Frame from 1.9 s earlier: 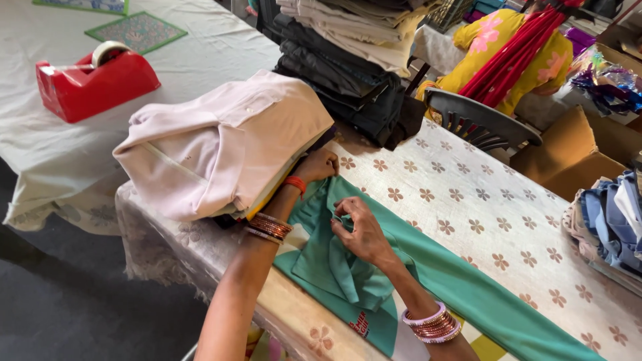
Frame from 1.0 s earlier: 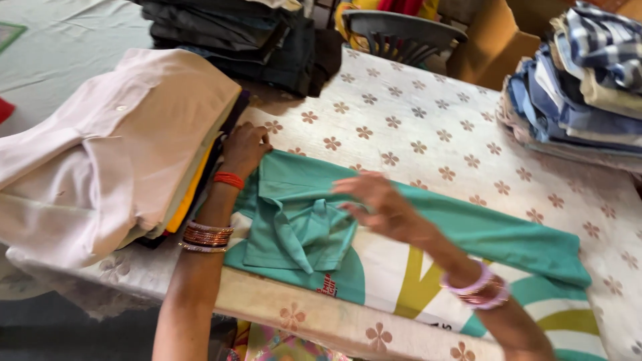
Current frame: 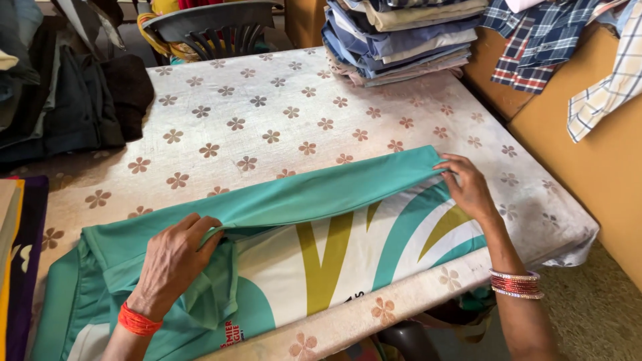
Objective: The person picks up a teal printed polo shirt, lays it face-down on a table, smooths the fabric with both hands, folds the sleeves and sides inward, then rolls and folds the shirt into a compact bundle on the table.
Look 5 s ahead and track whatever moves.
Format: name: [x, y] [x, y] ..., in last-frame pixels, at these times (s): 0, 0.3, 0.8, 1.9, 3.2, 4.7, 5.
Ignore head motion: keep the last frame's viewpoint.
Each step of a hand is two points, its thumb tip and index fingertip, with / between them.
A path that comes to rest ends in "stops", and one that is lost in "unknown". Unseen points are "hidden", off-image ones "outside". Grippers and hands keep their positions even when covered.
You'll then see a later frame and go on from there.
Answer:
left hand: [221, 234]/[214, 226] [227, 249]/[226, 238] [275, 288]/[275, 278] [258, 242]/[252, 237] [321, 309]/[313, 305] [312, 279]/[313, 241] [304, 272]/[301, 235]
right hand: [441, 179]/[433, 173] [441, 180]/[435, 168] [467, 209]/[472, 197] [481, 229]/[487, 213] [492, 246]/[500, 225] [418, 243]/[421, 209] [446, 224]/[457, 195]

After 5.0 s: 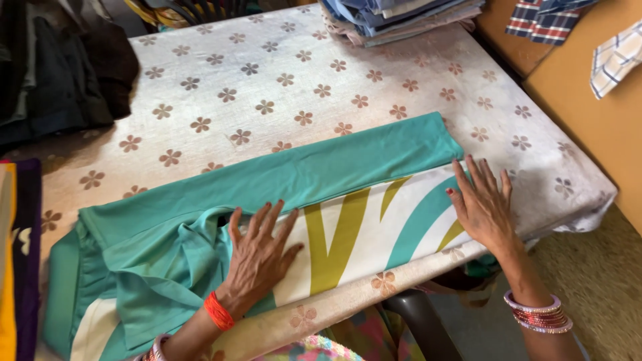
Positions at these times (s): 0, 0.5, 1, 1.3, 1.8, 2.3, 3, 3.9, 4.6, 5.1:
teal printed polo shirt: [286, 219] [279, 223] [284, 212] [278, 217] [260, 230] [259, 220] [265, 226] [267, 215] [273, 222] [283, 218]
left hand: [299, 248]/[294, 211] [239, 222]/[244, 216] [235, 231]/[235, 220] [179, 221]/[178, 213] [168, 305]/[171, 298] [150, 315]/[139, 304] [117, 282]/[115, 275] [179, 279]/[143, 249] [178, 244]/[151, 218] [176, 243]/[150, 217]
right hand: [448, 192]/[460, 160] [451, 157]/[440, 155] [434, 165]/[429, 157] [397, 160]/[390, 148] [214, 231]/[184, 241] [204, 242]/[175, 246] [206, 236]/[196, 232] [214, 256]/[187, 227] [292, 207]/[277, 167] [439, 150]/[461, 152]

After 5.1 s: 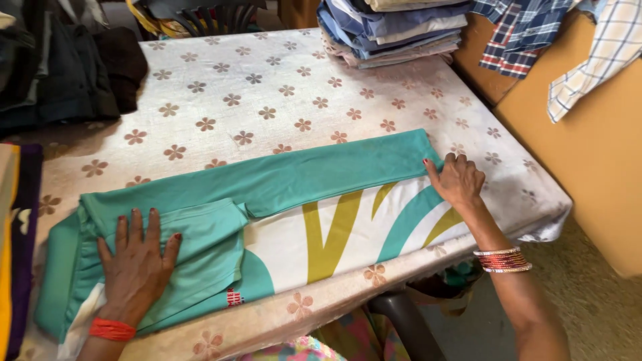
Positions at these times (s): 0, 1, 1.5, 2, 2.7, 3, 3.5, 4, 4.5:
teal printed polo shirt: [281, 221] [281, 212] [238, 228] [194, 232] [171, 242] [154, 255] [163, 253] [164, 251] [176, 247]
left hand: [176, 238]/[152, 211] [239, 225]/[221, 188] [173, 350]/[171, 294] outside outside outside outside [272, 312]/[266, 289] [292, 292]/[292, 270]
right hand: [428, 165]/[448, 168] [411, 149]/[413, 153] [242, 131]/[240, 138] [84, 216]/[91, 207] [77, 229]/[58, 216] [98, 290]/[76, 258] [100, 261]/[70, 247] [250, 153]/[247, 143] [251, 167]/[259, 157]

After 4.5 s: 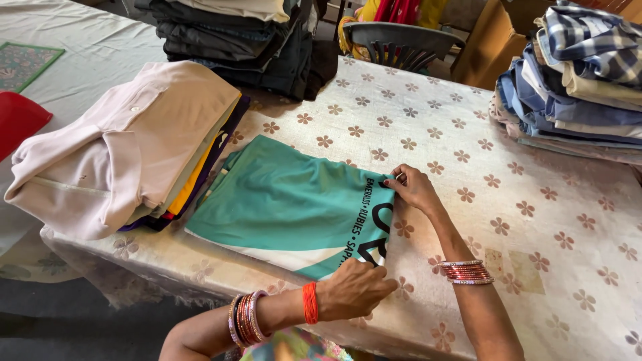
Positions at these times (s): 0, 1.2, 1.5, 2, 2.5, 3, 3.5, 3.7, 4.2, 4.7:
teal printed polo shirt: [303, 213] [396, 238] [392, 235] [398, 235] [388, 234] [398, 236] [392, 248] [391, 247] [401, 238] [395, 244]
left hand: [373, 304]/[384, 286] [363, 158]/[351, 158] [348, 158]/[339, 159] [377, 202]/[372, 172] [350, 229]/[341, 192] [366, 238]/[367, 194] [399, 220]/[397, 184] [360, 184]/[358, 164] [359, 169]/[358, 150] [381, 196]/[370, 164]
right hand: [385, 185]/[394, 181] [458, 211]/[476, 190] [457, 212]/[473, 192] [453, 214]/[471, 186] [438, 219]/[455, 192] [471, 305]/[478, 265] [438, 224]/[440, 196] [457, 213]/[462, 191] [463, 203]/[481, 179] [476, 231]/[492, 221]

